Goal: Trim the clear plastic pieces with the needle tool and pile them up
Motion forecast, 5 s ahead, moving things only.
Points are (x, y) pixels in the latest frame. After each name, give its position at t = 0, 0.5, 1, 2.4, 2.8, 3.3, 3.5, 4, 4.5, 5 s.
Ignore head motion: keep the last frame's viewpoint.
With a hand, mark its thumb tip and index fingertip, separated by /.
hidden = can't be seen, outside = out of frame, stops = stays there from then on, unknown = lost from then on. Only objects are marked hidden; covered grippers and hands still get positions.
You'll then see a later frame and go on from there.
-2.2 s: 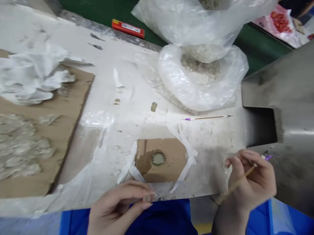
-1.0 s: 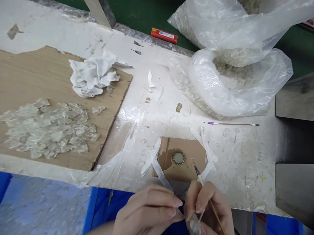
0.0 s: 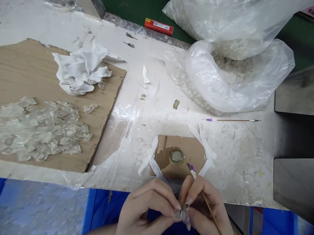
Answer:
wooden-handled needle tool with purple tip: (206, 199) (203, 204) (212, 208) (207, 189) (199, 195) (214, 189) (213, 195) (214, 205) stops
clear plastic piece: (180, 214) (181, 214) (177, 219) (159, 189) (156, 192) (161, 191) (164, 193) (165, 197) stops
left hand: (185, 219)/(174, 221) (180, 215)/(174, 231) outside/(183, 214) (161, 198)/(164, 182) (164, 204)/(165, 182) (172, 206)/(169, 178) (177, 208)/(175, 179) (178, 214)/(176, 183) (177, 218)/(177, 185) (176, 216)/(176, 186)
right hand: (184, 210)/(189, 207) (182, 205)/(189, 211) (186, 217)/(184, 220) (192, 172)/(186, 163) (181, 165)/(179, 171) (196, 180)/(195, 187) (195, 187)/(193, 193) (193, 193)/(191, 198) (192, 195)/(192, 202) (197, 192)/(193, 197)

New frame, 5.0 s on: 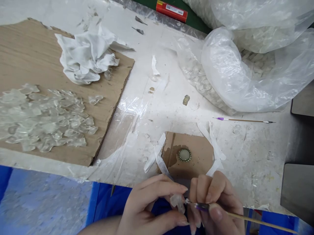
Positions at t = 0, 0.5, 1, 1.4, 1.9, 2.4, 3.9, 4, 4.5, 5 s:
wooden-handled needle tool with purple tip: (235, 216) (217, 210) (215, 207) (214, 208) (213, 208) (214, 208) (215, 212) (216, 212) (216, 212) (213, 207)
clear plastic piece: (178, 202) (180, 219) (181, 211) (182, 220) (184, 219) (185, 218) hidden hidden hidden (183, 213)
left hand: (189, 223)/(190, 191) outside/(194, 212) (188, 227)/(198, 194) outside/(200, 200) outside/(192, 204) outside/(197, 209) (180, 225)/(195, 214) (182, 232)/(198, 217) outside/(204, 219) (185, 228)/(195, 210)
right hand: (215, 201)/(210, 206) (191, 218)/(180, 209) (187, 226)/(178, 224) outside/(184, 222) (187, 230)/(184, 232) (191, 230)/(191, 232) (190, 224)/(186, 226) (191, 222)/(186, 226) (191, 227)/(188, 229) (188, 221)/(184, 224)

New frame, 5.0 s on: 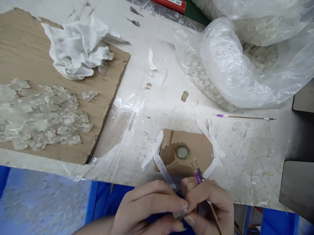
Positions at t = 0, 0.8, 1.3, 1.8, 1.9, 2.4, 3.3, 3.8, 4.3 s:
wooden-handled needle tool with purple tip: (211, 206) (210, 206) (216, 214) (216, 215) (216, 215) (218, 215) (213, 208) (211, 208) (212, 180)
clear plastic piece: (180, 212) (180, 214) (180, 215) (181, 214) (181, 216) (184, 222) (184, 216) (182, 214) hidden
left hand: (182, 228)/(192, 209) (183, 233)/(198, 215) outside/(194, 205) outside/(193, 206) (184, 234)/(194, 207) (184, 234)/(198, 217) (182, 230)/(187, 217) (183, 225)/(191, 215) (55, 117)/(50, 105)
right hand: (185, 220)/(181, 223) (187, 223)/(186, 226) (185, 223)/(173, 218) unknown

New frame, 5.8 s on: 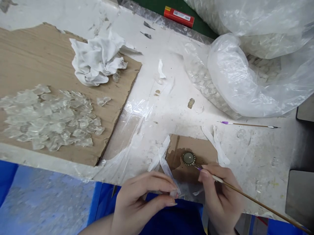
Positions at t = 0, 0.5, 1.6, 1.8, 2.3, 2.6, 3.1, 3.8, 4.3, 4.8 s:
wooden-handled needle tool with purple tip: (240, 192) (246, 209) (241, 198) (224, 195) (239, 213) (237, 217) (243, 203) (244, 216) (240, 213) (233, 198)
clear plastic piece: (174, 194) (183, 202) (175, 198) (174, 199) (180, 196) (181, 197) (175, 196) (180, 206) (179, 209) (177, 202)
left hand: (180, 194)/(181, 194) (189, 209)/(187, 204) (183, 199)/(180, 199) (178, 196)/(180, 192) (184, 201)/(182, 194) (186, 197)/(186, 194) (185, 201)/(186, 197) (181, 210)/(184, 207) (176, 212)/(179, 210) (177, 200)/(181, 207)
right hand: (202, 170)/(199, 173) (216, 200)/(206, 208) (204, 170)/(207, 175) (195, 165)/(194, 170) (207, 200)/(201, 207) (196, 201)/(194, 211) (203, 182)/(201, 188) (211, 210)/(203, 216) (199, 220)/(196, 226) (193, 166)/(192, 170)

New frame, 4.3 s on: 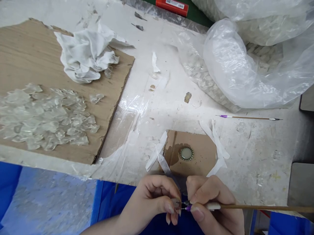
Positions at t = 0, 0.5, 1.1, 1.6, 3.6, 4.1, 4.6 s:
wooden-handled needle tool with purple tip: (238, 207) (232, 191) (238, 191) (239, 197) outside (288, 192) outside
clear plastic piece: (176, 204) (173, 197) (174, 200) (175, 200) hidden hidden outside
left hand: (172, 207)/(176, 205) (173, 195)/(178, 202) (175, 198)/(179, 203) (176, 201)/(181, 205) unknown
right hand: (195, 215)/(192, 221) (191, 161)/(190, 164) (201, 193)/(194, 206) (197, 202)/(194, 215) (301, 191)/(271, 168) (292, 166)/(283, 161) outside

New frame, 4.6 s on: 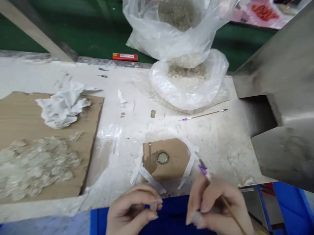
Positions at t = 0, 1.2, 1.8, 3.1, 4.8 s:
wooden-handled needle tool with purple tip: (224, 200) (200, 210) (191, 201) (181, 181) (173, 207)
clear plastic piece: (154, 207) (164, 224) (157, 216) (134, 193) (141, 203)
left hand: (162, 214)/(159, 206) outside/(171, 208) outside/(164, 201) (141, 199)/(135, 186) (151, 224)/(143, 194)
right hand: (201, 217)/(209, 209) (168, 223)/(174, 219) (161, 218)/(171, 226) (170, 167)/(162, 171) (160, 210)/(151, 212)

